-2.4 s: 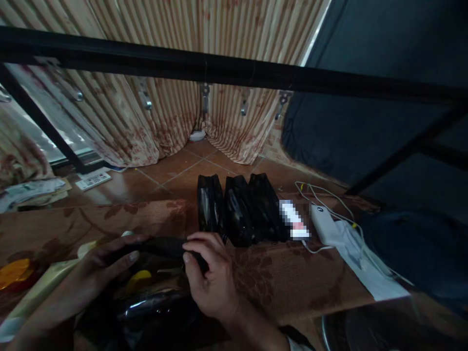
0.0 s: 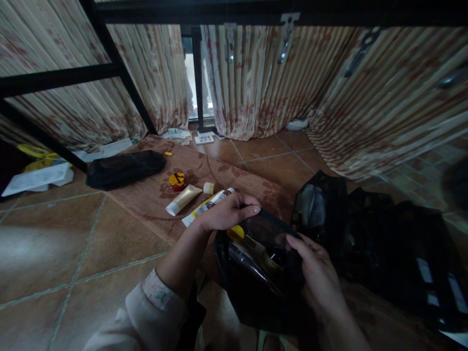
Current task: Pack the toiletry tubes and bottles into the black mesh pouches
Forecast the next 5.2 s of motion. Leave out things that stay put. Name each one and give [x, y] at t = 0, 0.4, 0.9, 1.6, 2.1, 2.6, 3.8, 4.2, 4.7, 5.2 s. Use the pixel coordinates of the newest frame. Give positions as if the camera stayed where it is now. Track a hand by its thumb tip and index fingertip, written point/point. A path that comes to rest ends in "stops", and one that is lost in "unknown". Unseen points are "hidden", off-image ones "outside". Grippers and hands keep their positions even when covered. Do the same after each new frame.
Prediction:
left hand: [265, 212]/[260, 223] [265, 215]/[259, 224] [258, 214]/[258, 225] [274, 217]/[280, 216] [271, 218]/[281, 224] [276, 239]/[283, 231] [277, 222]/[286, 226] [276, 221]/[285, 225] [275, 219]/[286, 224] [274, 226]/[283, 220]
right hand: [286, 235]/[281, 239] [287, 232]/[282, 238] [289, 237]/[280, 231] [292, 238]/[285, 231] [282, 241]/[279, 229] [289, 229]/[284, 223] [285, 233]/[286, 222] [287, 234]/[288, 220] [291, 237]/[287, 223] [291, 241]/[289, 225]

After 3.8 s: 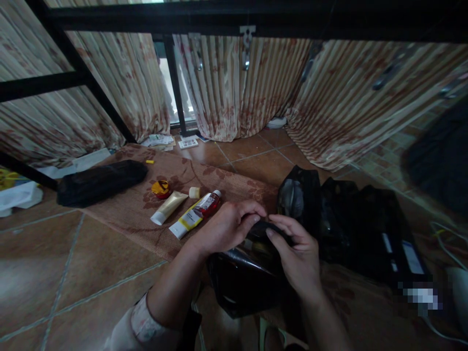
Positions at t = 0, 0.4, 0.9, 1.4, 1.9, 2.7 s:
black mesh pouch: [249, 269] [247, 270] [248, 270] [248, 267] [246, 263] [247, 258]
left hand: [258, 219]/[267, 221] [258, 219]/[267, 221] [256, 217]/[267, 220] [256, 224]/[264, 217] [260, 241]/[259, 227] [227, 211]/[240, 203]

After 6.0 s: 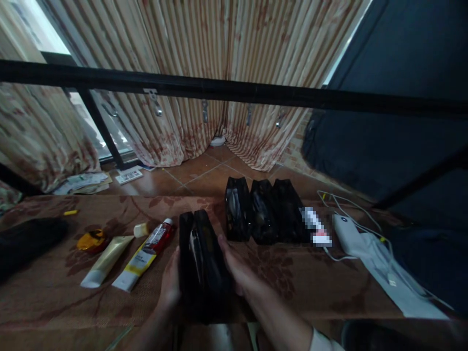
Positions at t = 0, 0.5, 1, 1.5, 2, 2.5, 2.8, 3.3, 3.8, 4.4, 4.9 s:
black mesh pouch: [203, 265] [203, 261] [200, 258] [198, 260] [195, 256] [196, 258] stops
shiny silver tube: [196, 255] [195, 251] [197, 252] [193, 257] [193, 257] [193, 252] [195, 254] [205, 251] stops
right hand: [219, 234]/[208, 238] [221, 235]/[210, 238] [210, 251]/[216, 222] [222, 246]/[220, 222] [218, 243]/[218, 223] [197, 270]/[199, 262] [197, 278]/[201, 250] [211, 257]/[210, 237] stops

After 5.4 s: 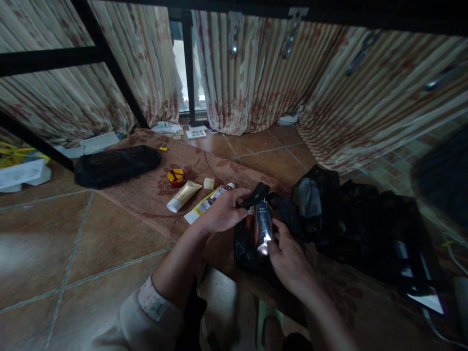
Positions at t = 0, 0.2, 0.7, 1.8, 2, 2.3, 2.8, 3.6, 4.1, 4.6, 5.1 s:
shiny silver tube: [263, 227] [263, 227] [263, 227] [263, 227] [262, 227] [262, 227] [262, 227] [262, 226] [262, 227] [261, 227] [253, 221]
right hand: [270, 237]/[270, 219] [270, 237]/[270, 219] [270, 237]/[270, 219] [272, 240]/[270, 219] [273, 240]/[270, 220] [273, 241]/[270, 219] [273, 241]/[269, 219] [273, 241]/[269, 219] [272, 241]/[269, 218] [271, 240]/[269, 219] [256, 234]/[254, 221]

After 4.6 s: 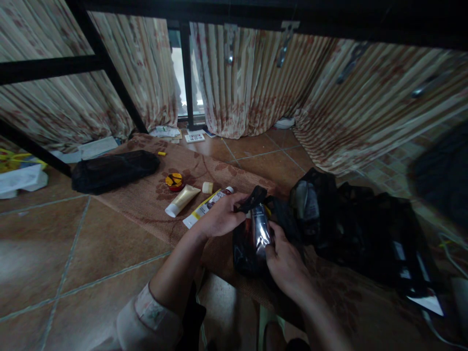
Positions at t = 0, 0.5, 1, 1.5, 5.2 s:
shiny silver tube: [260, 230] [252, 225] [254, 235] [256, 239] hidden
left hand: [247, 219]/[261, 204] [246, 216]/[260, 202] [254, 208]/[254, 209] [257, 208]/[260, 201] [251, 203]/[256, 206]
right hand: [270, 244]/[267, 222] [255, 238]/[253, 225] [270, 236]/[262, 230] [279, 224]/[278, 217] [281, 224]/[267, 220]

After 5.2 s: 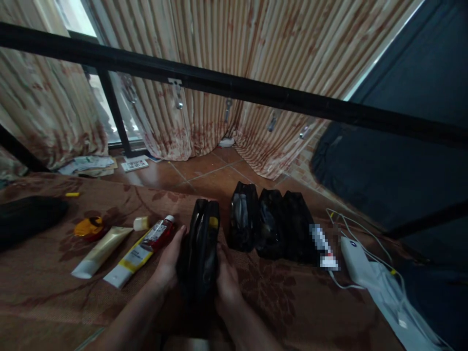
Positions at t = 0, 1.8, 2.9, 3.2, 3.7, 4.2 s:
black mesh pouch: [200, 253] [202, 251] [202, 269] [209, 265] [201, 263] [196, 267]
shiny silver tube: hidden hidden [195, 277] [201, 270] [192, 273] [186, 276]
right hand: [219, 244]/[210, 243] [213, 257]/[218, 234] [227, 247]/[227, 236] [217, 254]/[227, 228] [227, 252]/[225, 228] [211, 252]/[219, 232]

